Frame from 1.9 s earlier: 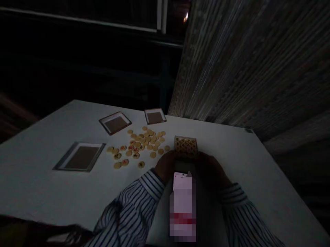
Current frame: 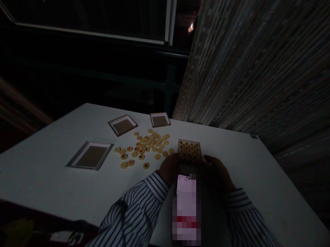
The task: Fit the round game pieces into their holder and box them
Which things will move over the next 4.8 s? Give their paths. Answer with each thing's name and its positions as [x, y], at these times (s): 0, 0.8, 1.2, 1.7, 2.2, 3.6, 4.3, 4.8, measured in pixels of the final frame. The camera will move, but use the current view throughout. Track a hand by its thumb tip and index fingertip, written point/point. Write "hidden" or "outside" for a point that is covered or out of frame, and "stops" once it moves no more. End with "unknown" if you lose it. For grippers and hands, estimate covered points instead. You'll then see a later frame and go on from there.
left hand: [179, 162]/[182, 157] [180, 171]/[182, 167] [173, 163]/[176, 163] [168, 158]/[170, 156] [159, 152]/[160, 149] [158, 152]/[160, 150] [153, 150]/[155, 146] [147, 146]/[148, 143]
right hand: [204, 163]/[204, 157] [208, 158]/[207, 155] [198, 155]/[197, 153] [189, 151]/[187, 150] [175, 150]/[176, 149] [170, 144]/[166, 139] [170, 146]/[168, 142] [170, 149]/[169, 148]

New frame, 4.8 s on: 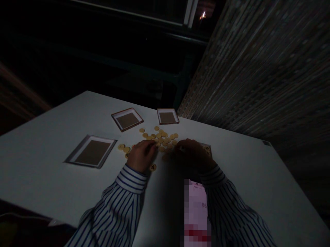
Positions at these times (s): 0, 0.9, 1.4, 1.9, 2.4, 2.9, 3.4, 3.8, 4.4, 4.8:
round wooden game piece with red character: hidden hidden hidden [160, 151] [160, 146] [159, 146] [157, 147] [161, 157] [159, 159] [159, 159]
left hand: [154, 146]/[155, 142] [165, 159]/[166, 155] [167, 160]/[167, 156] [161, 153]/[163, 148] [162, 147]/[162, 144] [159, 146]/[159, 141] [162, 151]/[158, 145] [163, 159]/[163, 153] [161, 161]/[160, 156] [160, 162]/[159, 157]
right hand: [180, 150]/[178, 150] [178, 151]/[179, 149] [182, 146]/[181, 145] [188, 138]/[187, 137] [185, 140]/[184, 139] [184, 141]/[182, 140] [183, 141]/[181, 141] [183, 142]/[181, 142] [180, 146]/[180, 147] [178, 149]/[179, 148]

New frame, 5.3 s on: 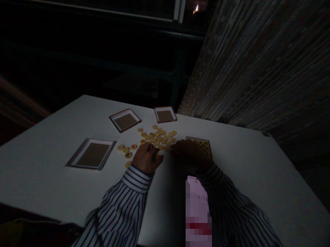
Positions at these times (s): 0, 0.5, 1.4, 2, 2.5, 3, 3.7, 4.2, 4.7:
left hand: [161, 156]/[159, 151] [162, 154]/[160, 149] [166, 155]/[167, 147] [165, 155]/[167, 148] [155, 145]/[156, 142] [153, 144]/[153, 142] [156, 147]/[157, 145] stops
right hand: [174, 152]/[173, 150] [173, 154]/[173, 155] [171, 155]/[168, 151] [170, 153]/[168, 151] [174, 152]/[171, 153] [173, 163]/[172, 165] [173, 163]/[173, 164] [170, 153]/[167, 149] [169, 155]/[168, 152]

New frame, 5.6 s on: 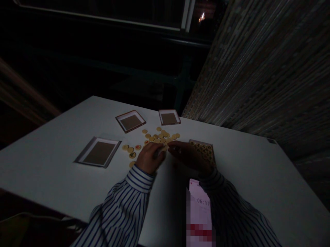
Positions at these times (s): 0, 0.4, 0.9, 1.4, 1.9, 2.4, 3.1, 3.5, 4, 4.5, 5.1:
left hand: [163, 151]/[164, 146] [166, 153]/[167, 147] [167, 155]/[168, 148] [159, 150]/[164, 146] [157, 149]/[160, 145] [158, 151]/[161, 147] [162, 156]/[164, 155] [161, 155]/[162, 156] [160, 154]/[161, 154] [161, 148]/[159, 142] [154, 145]/[155, 139]
right hand: [171, 150]/[168, 146] [171, 149]/[167, 147] [169, 150]/[166, 149] [170, 153]/[169, 153] [172, 154]/[173, 156] [174, 154]/[174, 156] [173, 144]/[172, 143] [164, 142]/[164, 140] [164, 141]/[164, 139] [162, 143]/[163, 141] [165, 147]/[164, 144]

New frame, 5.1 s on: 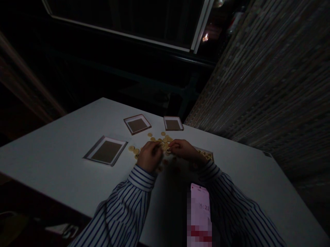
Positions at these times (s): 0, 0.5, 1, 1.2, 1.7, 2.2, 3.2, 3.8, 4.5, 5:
round wooden game piece with red character: hidden hidden hidden hidden hidden hidden [167, 141] [168, 142] [171, 143] [185, 148]
left hand: [160, 148]/[161, 143] [153, 144]/[154, 141] [154, 145]/[155, 143] [154, 146]/[155, 143] [162, 147]/[161, 144] [164, 145]/[162, 146] [166, 141]/[167, 138] [168, 142]/[168, 138] [175, 147]/[171, 141] [189, 152]/[185, 145]
right hand: [170, 151]/[168, 148] [162, 157]/[161, 157] [162, 158]/[163, 157] [162, 159]/[163, 158] [176, 145]/[174, 144] [178, 140]/[176, 138] [176, 143]/[173, 139] [176, 144]/[173, 139] [201, 141]/[197, 136] [211, 148]/[207, 142]

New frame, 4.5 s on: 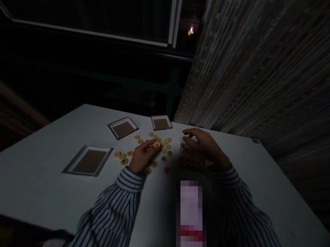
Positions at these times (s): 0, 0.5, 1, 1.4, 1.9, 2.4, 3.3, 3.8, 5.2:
round wooden game piece with red character: [157, 144] [170, 147] [189, 146] [201, 142] hidden hidden hidden hidden hidden
left hand: [160, 147]/[158, 141] [174, 151]/[170, 144] [194, 151]/[190, 143] [207, 145]/[201, 141] [203, 145]/[200, 143] [201, 143]/[200, 143] [203, 146]/[202, 146] stops
right hand: [185, 138]/[182, 133] [196, 144]/[193, 138] [203, 148]/[198, 143] [212, 145]/[207, 140] [209, 147]/[205, 144] [208, 151]/[204, 149] [206, 149]/[202, 145] [206, 149]/[202, 146] [202, 150]/[200, 146]

